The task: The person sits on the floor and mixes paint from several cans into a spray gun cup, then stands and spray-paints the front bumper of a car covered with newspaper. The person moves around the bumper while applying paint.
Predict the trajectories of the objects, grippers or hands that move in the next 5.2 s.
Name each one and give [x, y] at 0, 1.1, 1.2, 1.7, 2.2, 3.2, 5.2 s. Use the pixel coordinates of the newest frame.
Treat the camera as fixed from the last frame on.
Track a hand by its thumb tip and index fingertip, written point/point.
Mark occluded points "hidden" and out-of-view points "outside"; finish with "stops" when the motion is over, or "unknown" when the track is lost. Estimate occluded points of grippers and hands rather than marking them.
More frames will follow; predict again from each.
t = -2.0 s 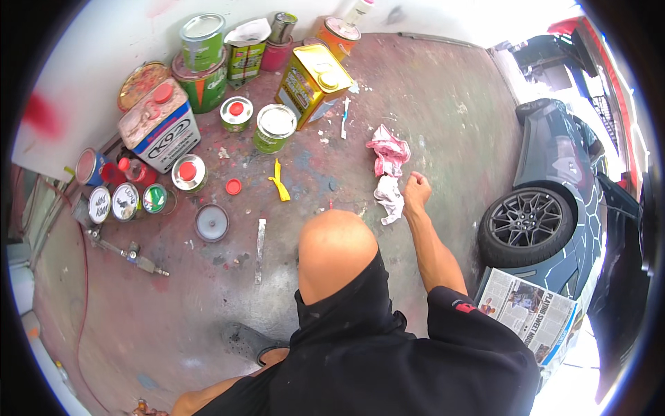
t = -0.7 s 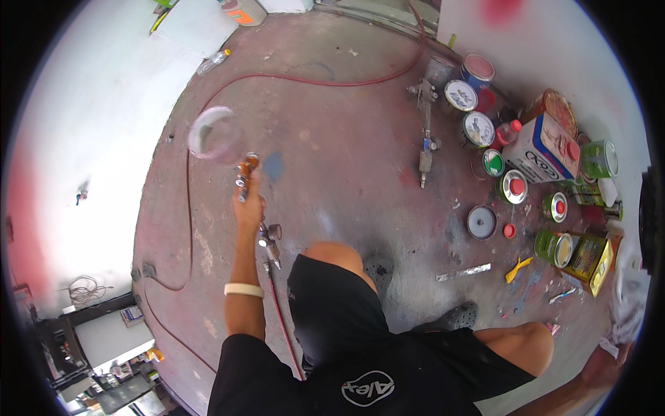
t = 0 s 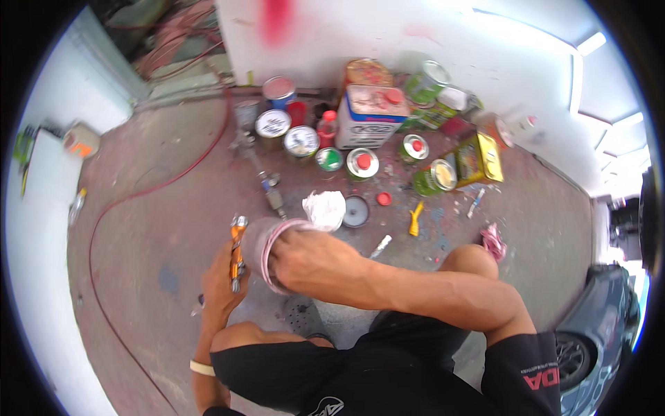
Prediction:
spray gun with cup: [245, 253] [330, 104] [388, 79] [474, 70] [475, 73] [479, 72] [234, 198]
white rag: [323, 211] [485, 167] [489, 171] [460, 164] [464, 161] [465, 156] [387, 256]
left hand: [247, 269]/[235, 239] [338, 131]/[325, 142] [393, 89]/[382, 104] [478, 78]/[465, 87] [476, 77]/[466, 86] [480, 77]/[471, 85] [244, 192]/[248, 207]
right hand: [291, 270]/[282, 255] [511, 152]/[507, 141] [509, 163]/[506, 151] [493, 166]/[491, 161] [496, 165]/[493, 161] [499, 162]/[483, 156] [391, 244]/[386, 239]

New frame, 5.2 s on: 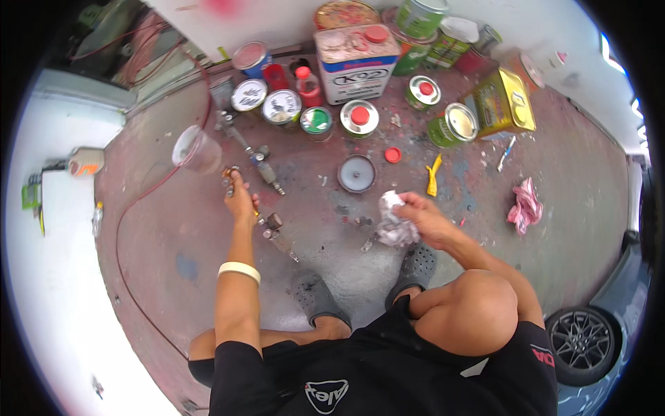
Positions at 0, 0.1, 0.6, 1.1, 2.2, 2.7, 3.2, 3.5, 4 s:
spray gun with cup: [226, 177] [223, 182] [226, 181] [220, 184] [221, 183] [217, 185] [277, 205] [300, 215] [226, 214]
white rag: [395, 222] [375, 235] [391, 231] stops
green paint can: [452, 126] [452, 126] [452, 126] [452, 126] [452, 126] [451, 129] [447, 139] [439, 141] [456, 144]
round metal can lid: [461, 122] [461, 122] [461, 122] [449, 118] [427, 159] [407, 184] stops
left hand: [234, 169]/[244, 182] [232, 173]/[242, 184] [241, 179]/[241, 187] [239, 183]/[233, 190] [240, 180]/[233, 189] [232, 186]/[234, 189] [300, 205]/[299, 203] [320, 225]/[319, 223] [254, 218]/[261, 220]
right hand: [397, 207]/[392, 201] [384, 231]/[383, 220] [426, 201]/[433, 189] [446, 134]/[457, 110] [443, 156]/[435, 168] [440, 140]/[470, 127] [436, 157]/[470, 123] [432, 165]/[463, 124] [438, 166]/[467, 125]

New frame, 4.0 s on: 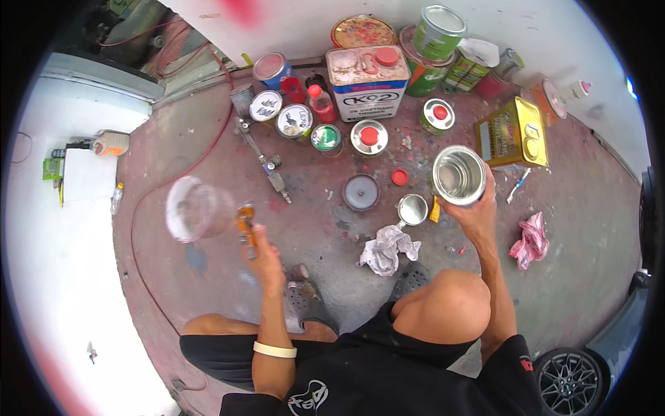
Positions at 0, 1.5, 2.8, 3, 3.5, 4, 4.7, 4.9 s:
spray gun with cup: [234, 220] [379, 223] [395, 229] [395, 230] stops
green paint can: [458, 176] [513, 163] [480, 169] [477, 172] [475, 172] [477, 174] [482, 174] [485, 175]
left hand: [258, 227]/[265, 229] [373, 244]/[366, 231] [385, 247]/[372, 227] [385, 248]/[373, 227] [379, 250]/[373, 227] [379, 250]/[373, 228] stops
right hand: [437, 198]/[473, 156] [481, 203]/[550, 131] [482, 215]/[504, 178] [477, 216]/[502, 191] [470, 218]/[493, 215] [480, 219]/[490, 227] [486, 222]/[497, 242] [490, 223]/[503, 244]

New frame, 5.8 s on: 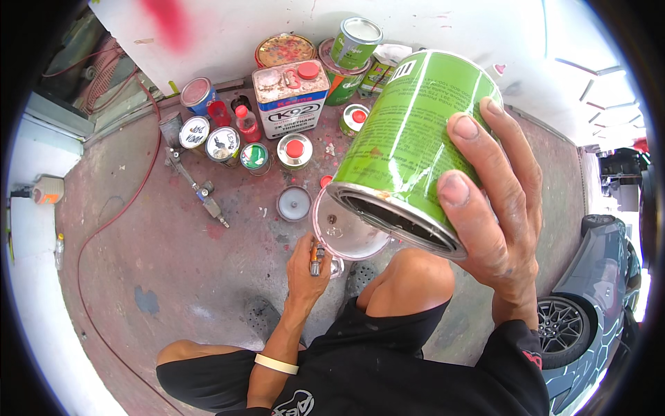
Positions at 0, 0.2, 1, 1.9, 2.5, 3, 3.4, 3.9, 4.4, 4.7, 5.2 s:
spray gun with cup: [334, 234] [332, 235] [279, 253] [263, 259] [259, 261] [262, 261] [269, 266] [290, 246] [325, 227] stops
green paint can: [415, 152] [410, 159] [404, 130] [396, 127] [396, 127] [396, 127] [396, 127] [396, 127] hidden hidden hidden
small green can with red spout: [294, 152] [294, 152] [294, 152] [294, 152] [294, 152] [294, 152] [296, 153] [352, 132] [398, 154] [392, 172] [379, 189]
red plastic cap: [294, 149] [294, 149] [294, 149] [294, 149] [293, 148] [333, 137] [342, 138] stops
left hand: [329, 252]/[317, 236] [328, 254]/[319, 236] [297, 258]/[296, 259] [290, 255]/[287, 255] [285, 257]/[283, 260] [285, 260]/[284, 263] [284, 273]/[283, 273] [295, 268]/[288, 260] [319, 252]/[303, 236] [315, 251]/[308, 242] [324, 250]/[306, 235]
right hand: [417, 193]/[441, 167] [409, 212]/[446, 132] [377, 140]/[407, 134] [352, 124]/[361, 120] [287, 162]/[289, 145] [325, 157]/[334, 129] [294, 174]/[303, 137] [347, 166]/[363, 105] [393, 188]/[429, 96] [394, 197]/[423, 118] [388, 206]/[411, 150]

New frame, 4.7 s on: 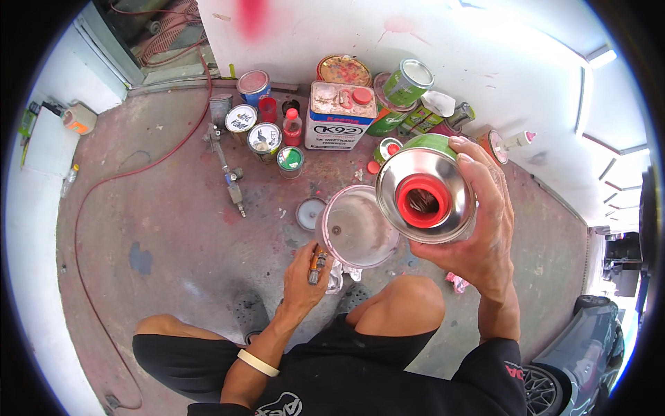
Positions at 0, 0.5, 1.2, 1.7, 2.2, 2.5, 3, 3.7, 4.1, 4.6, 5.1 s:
spray gun with cup: [343, 241] [343, 241] [347, 242] [346, 243] [347, 242] [348, 242] [346, 241] [348, 240] [335, 241] [264, 256] [250, 260]
small green can with red spout: [428, 189] [418, 197] [419, 200] [418, 198] [416, 195] [417, 195] [417, 190] [409, 190] [409, 187] [349, 174] [330, 173]
left hand: [324, 260]/[320, 250] [333, 261]/[319, 243] [335, 262]/[321, 244] [336, 263]/[322, 245] [335, 262]/[322, 244] [336, 261]/[323, 244] [333, 260]/[321, 243] [333, 258]/[324, 243] [326, 263]/[319, 249] [288, 260]/[288, 261] [279, 266]/[280, 261]
right hand: [416, 221]/[459, 155] [410, 226]/[446, 176] [405, 227]/[443, 184] [407, 225]/[443, 185] [406, 225]/[442, 180] [409, 222]/[444, 172] [408, 219]/[441, 170] [406, 219]/[427, 176] [397, 228]/[436, 153] [338, 192]/[363, 164] [327, 196]/[357, 169]

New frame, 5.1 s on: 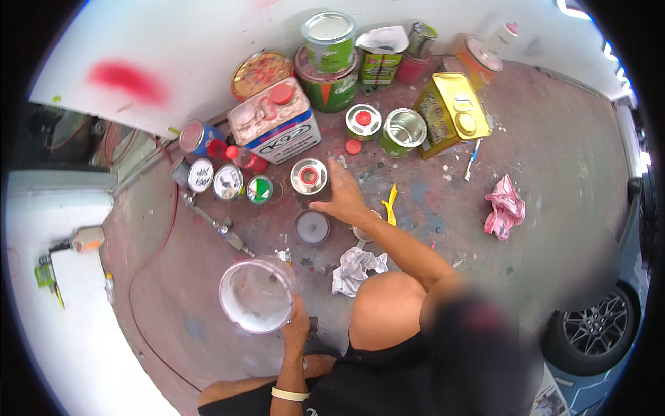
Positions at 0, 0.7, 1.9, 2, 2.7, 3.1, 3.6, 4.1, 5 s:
spray gun with cup: [267, 303] [271, 307] [256, 311] [256, 311] [305, 294] [262, 293] [256, 298] [257, 297] [279, 285]
round metal can lid: hidden [361, 231] [361, 231] [361, 231] [358, 225] [360, 222] [413, 129] [402, 126] [402, 121]
red plastic cap: hidden [342, 199] [303, 179] stops
left hand: [296, 296]/[296, 290] [298, 304]/[302, 303] [286, 311]/[284, 300] [287, 311]/[286, 301] [308, 307]/[311, 311] [294, 302]/[297, 299] [291, 306]/[289, 293] [292, 304]/[291, 291] [300, 298]/[302, 289]
right hand: [315, 202]/[332, 159] [356, 211]/[358, 189] [304, 192]/[306, 183] [303, 191]/[306, 181] [359, 237]/[369, 204] [357, 233]/[368, 196] [396, 140]/[420, 137] [391, 139]/[406, 132] [397, 139]/[408, 128]

